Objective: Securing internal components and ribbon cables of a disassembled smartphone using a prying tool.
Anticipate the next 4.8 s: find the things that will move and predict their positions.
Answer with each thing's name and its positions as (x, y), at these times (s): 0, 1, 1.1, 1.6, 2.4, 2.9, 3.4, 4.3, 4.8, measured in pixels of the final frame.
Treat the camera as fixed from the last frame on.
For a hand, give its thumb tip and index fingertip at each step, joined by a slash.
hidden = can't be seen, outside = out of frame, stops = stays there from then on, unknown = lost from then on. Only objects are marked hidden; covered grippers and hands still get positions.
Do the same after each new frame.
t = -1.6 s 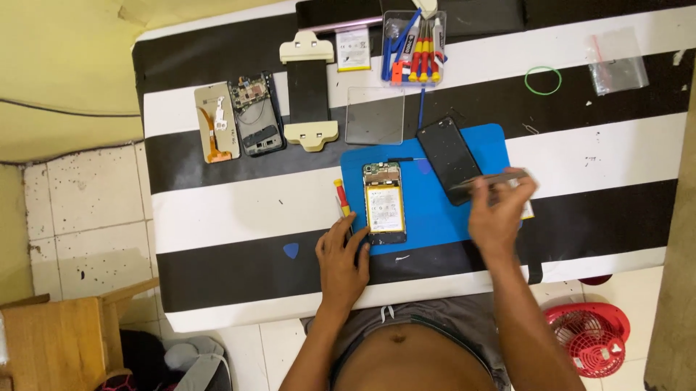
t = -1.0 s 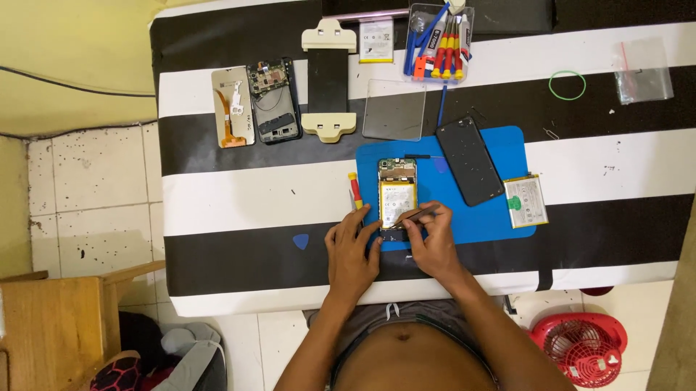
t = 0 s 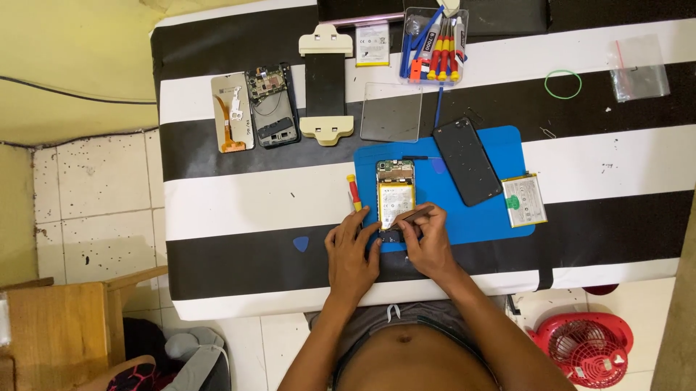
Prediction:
dark metal tweezers: (412, 216) (511, 170) (515, 174) (400, 210) (400, 212) (405, 210) (407, 216) (473, 205) (476, 202)
left hand: (377, 240)/(379, 226) (379, 240)/(378, 235) (379, 239)/(377, 236) (379, 239)/(375, 235) (378, 239)/(376, 235) (379, 239)/(376, 234) (379, 239)/(376, 232) (388, 240)/(388, 232) (393, 236)/(395, 234)
right hand: (405, 221)/(414, 210) (507, 171)/(532, 162) (504, 172)/(531, 165) (394, 214)/(401, 198) (393, 219)/(397, 203) (400, 215)/(407, 200) (400, 219)/(408, 208) (465, 205)/(484, 196) (468, 204)/(488, 195)

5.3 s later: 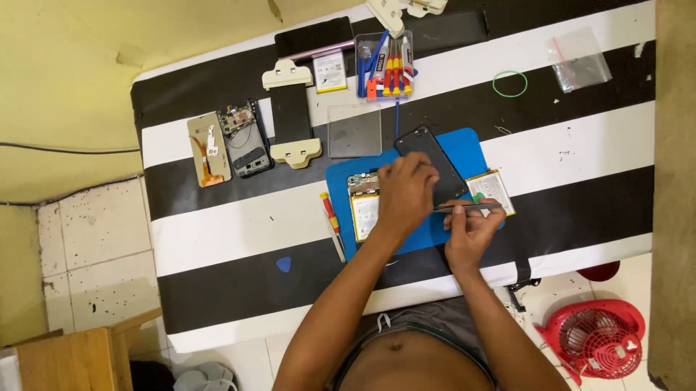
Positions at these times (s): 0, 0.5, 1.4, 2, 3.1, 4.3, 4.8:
dark metal tweezers: (467, 207) (444, 209) (389, 240) (393, 235) (381, 241) (377, 245) (376, 249)
left hand: (433, 178)/(430, 180) (353, 237)/(353, 226) (357, 254)/(356, 246) stops
right hand: (459, 208)/(478, 202) (436, 212)/(452, 203) (389, 242)/(395, 234) (389, 240)/(393, 230) (374, 242)/(378, 232) (373, 245)/(375, 239) (370, 247)/(375, 244)

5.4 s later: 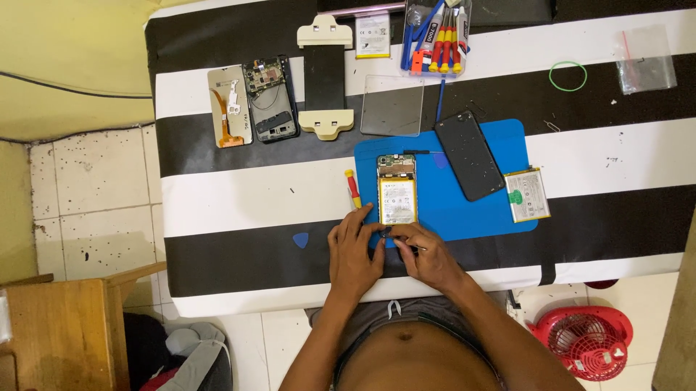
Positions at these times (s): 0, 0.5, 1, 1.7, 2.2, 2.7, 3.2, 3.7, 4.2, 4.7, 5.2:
dark metal tweezers: (407, 242) (408, 239) (455, 224) (455, 226) (456, 225) (452, 200) stops
red and yellow screwdriver: (353, 191) (353, 191) (353, 191) (353, 191) (353, 191) (354, 191) (374, 188) (468, 210) (454, 216) (443, 224) (446, 222)
silver tweezers: hidden hidden hidden hidden (354, 214) (355, 214) (348, 217) (341, 219) stops
left hand: (381, 241)/(381, 230) (383, 240)/(380, 230) (386, 239)/(379, 228) (386, 240)/(379, 230) (371, 232)/(362, 222) (361, 220)/(349, 211) (368, 202)/(367, 203) (406, 233)/(406, 229) (402, 230)/(403, 220) stops
right hand: (395, 238)/(405, 240) (400, 237)/(411, 235) (445, 228)/(459, 221) (442, 228)/(456, 224) (445, 227)/(461, 220) (451, 215)/(477, 192) (448, 225)/(464, 198) (458, 211)/(493, 190) (442, 217)/(471, 197) (435, 222)/(460, 208) (435, 220)/(461, 206)

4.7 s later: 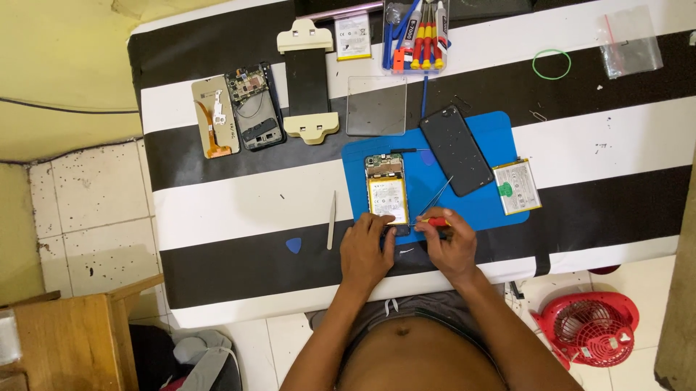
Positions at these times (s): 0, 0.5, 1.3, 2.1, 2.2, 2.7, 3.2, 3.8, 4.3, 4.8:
red and yellow screwdriver: (434, 222) (436, 219) (412, 224) (411, 220) (413, 221) (409, 224) (410, 224) (411, 223) (414, 220) (423, 216)
right hand: (426, 220)/(449, 204) (426, 218)/(450, 202) (417, 226)/(401, 227) (415, 227)/(403, 212) (417, 225)/(406, 210) (417, 234)/(402, 224) (421, 227)/(405, 224) (421, 223)/(407, 222) (420, 224)/(409, 214) (422, 220)/(418, 205)

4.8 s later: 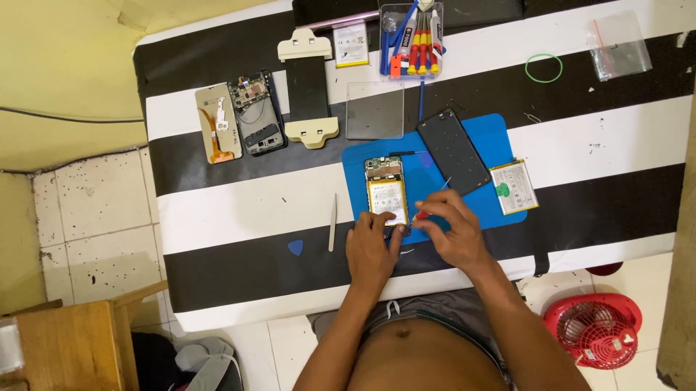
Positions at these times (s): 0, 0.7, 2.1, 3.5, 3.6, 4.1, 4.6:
dark metal tweezers: (444, 186) (444, 186) (444, 186) (406, 196) (400, 199) (377, 200) (371, 199)
red and yellow screwdriver: (421, 215) (437, 213) hidden hidden hidden (444, 211) (444, 211)
left hand: (400, 227)/(391, 218) (400, 227)/(391, 219) (378, 240)/(369, 230) stops
right hand: (420, 219)/(416, 204) (429, 217)/(439, 187) (428, 212)/(436, 198) (415, 199)/(415, 202) (409, 203)/(412, 204) (398, 201)/(401, 201) (388, 198)/(388, 196)

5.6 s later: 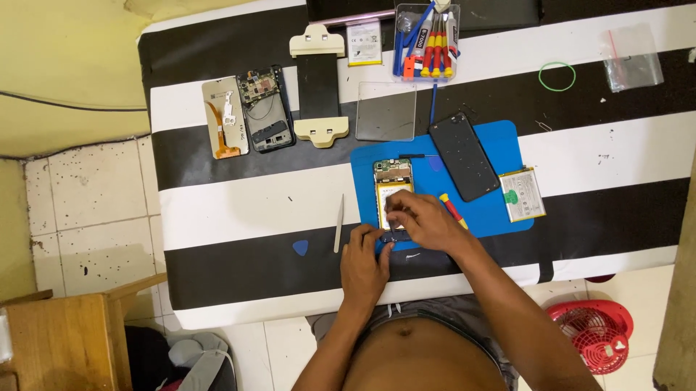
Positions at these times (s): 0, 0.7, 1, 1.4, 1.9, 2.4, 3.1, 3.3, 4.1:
dark metal tweezers: (390, 213) (403, 208) (416, 232) (415, 242) (416, 238) (447, 207) (429, 195) stops
red and yellow screwdriver: (456, 215) (456, 215) (456, 215) (456, 215) (456, 215) (451, 211) (430, 221) (418, 228) (405, 244)
right hand: (390, 210)/(388, 209) (399, 207)/(401, 202) (413, 232)/(418, 228) (412, 240)/(415, 240) (412, 238)/(416, 239) (446, 206)/(454, 201) (432, 226)/(438, 201) (415, 231)/(426, 210) (408, 245)/(399, 238)

